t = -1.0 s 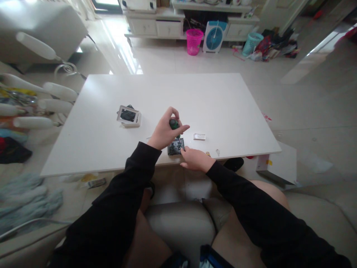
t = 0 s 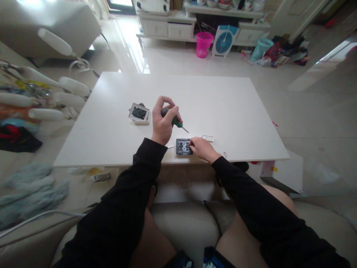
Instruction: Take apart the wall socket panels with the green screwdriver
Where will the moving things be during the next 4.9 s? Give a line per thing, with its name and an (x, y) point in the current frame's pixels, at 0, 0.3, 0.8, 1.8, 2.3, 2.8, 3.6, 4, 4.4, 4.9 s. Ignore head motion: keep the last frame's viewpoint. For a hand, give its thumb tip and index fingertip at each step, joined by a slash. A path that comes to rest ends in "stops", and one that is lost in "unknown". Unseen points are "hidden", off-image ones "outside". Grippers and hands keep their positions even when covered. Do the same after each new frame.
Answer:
green screwdriver: (175, 121) (175, 121) (175, 121) (175, 121) (174, 121) (174, 123) (182, 130) (184, 131) stops
left hand: (180, 104)/(179, 97) (180, 104)/(179, 98) (178, 104)/(179, 98) (179, 104)/(178, 98) (177, 105)/(177, 103) (179, 108)/(174, 110) (191, 118)/(186, 125) (193, 119)/(187, 127) (195, 123)/(190, 129) (192, 124)/(194, 132)
right hand: (191, 146)/(191, 147) (192, 146)/(191, 145) (192, 145)/(191, 145) (190, 145)/(188, 143) (205, 143)/(203, 143) (201, 142)/(200, 142) (186, 156)/(186, 143) stops

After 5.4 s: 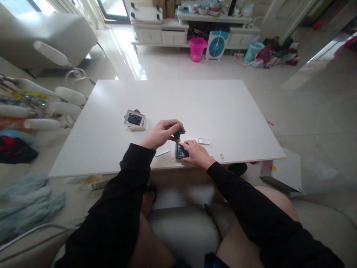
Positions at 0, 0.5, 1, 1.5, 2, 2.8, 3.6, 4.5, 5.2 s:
left hand: (185, 125)/(185, 132) (182, 122)/(188, 130) (188, 133)/(185, 134) (187, 130)/(188, 130) (187, 130)/(179, 128) (190, 132)/(181, 129) (190, 135)/(184, 131) (187, 130)/(188, 133) (187, 131)/(181, 129)

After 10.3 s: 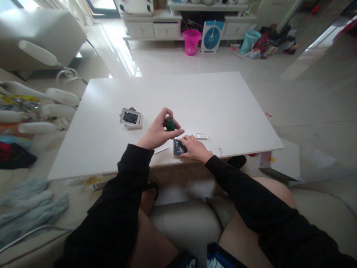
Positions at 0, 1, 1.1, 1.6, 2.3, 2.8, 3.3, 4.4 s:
green screwdriver: (171, 127) (166, 119) (166, 119) (164, 118) (168, 121) (171, 124) stops
left hand: (184, 132)/(176, 120) (175, 116)/(167, 111) (174, 115)/(167, 111) (173, 114)/(165, 109) (175, 117)/(168, 113) (179, 125)/(173, 120) (179, 126)/(172, 122) (181, 128)/(171, 124)
right hand: (181, 156)/(178, 141) (177, 146)/(176, 145) stops

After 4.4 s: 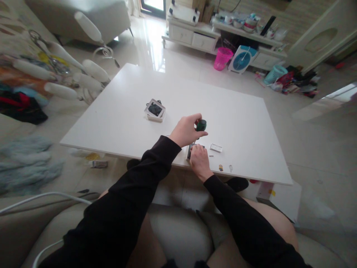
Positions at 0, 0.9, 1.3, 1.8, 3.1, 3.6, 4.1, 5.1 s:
green screwdriver: (200, 127) (202, 127) (202, 127) (202, 127) (194, 122) (194, 121) (194, 123) (200, 128)
left hand: (207, 135)/(200, 128) (207, 135)/(201, 128) (207, 134)/(202, 128) (208, 135)/(203, 128) (202, 118)/(201, 117) (202, 119)/(201, 117) (203, 120)/(201, 118) (207, 130)/(203, 129)
right hand: (193, 151)/(192, 152) (193, 150)/(192, 152) (194, 151)/(192, 152) (195, 148)/(194, 151) (193, 150)/(193, 150) (193, 150)/(191, 150) (192, 150)/(190, 150) (201, 155)/(201, 152)

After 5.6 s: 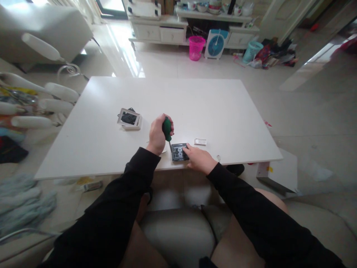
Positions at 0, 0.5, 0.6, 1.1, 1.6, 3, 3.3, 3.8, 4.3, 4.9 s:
green screwdriver: (167, 131) (169, 132) (169, 132) (169, 132) (172, 133) (173, 135) (171, 134) (169, 136) (156, 133) (161, 126)
left hand: (164, 110)/(170, 123) (166, 112)/(171, 124) (166, 112)/(172, 125) (168, 112)/(173, 125) (172, 119)/(178, 127) (181, 129)/(174, 128) (173, 121)/(178, 126) (177, 125)/(175, 127) (163, 107)/(162, 123) (173, 121)/(166, 130)
right hand: (189, 165)/(183, 151) (187, 166)/(183, 150) (187, 166)/(182, 150) (187, 165)/(183, 149) (186, 165)/(183, 150) (186, 164)/(183, 151) (185, 164)/(183, 151) (185, 164)/(183, 152) (178, 153)/(179, 151) (175, 152)/(175, 150)

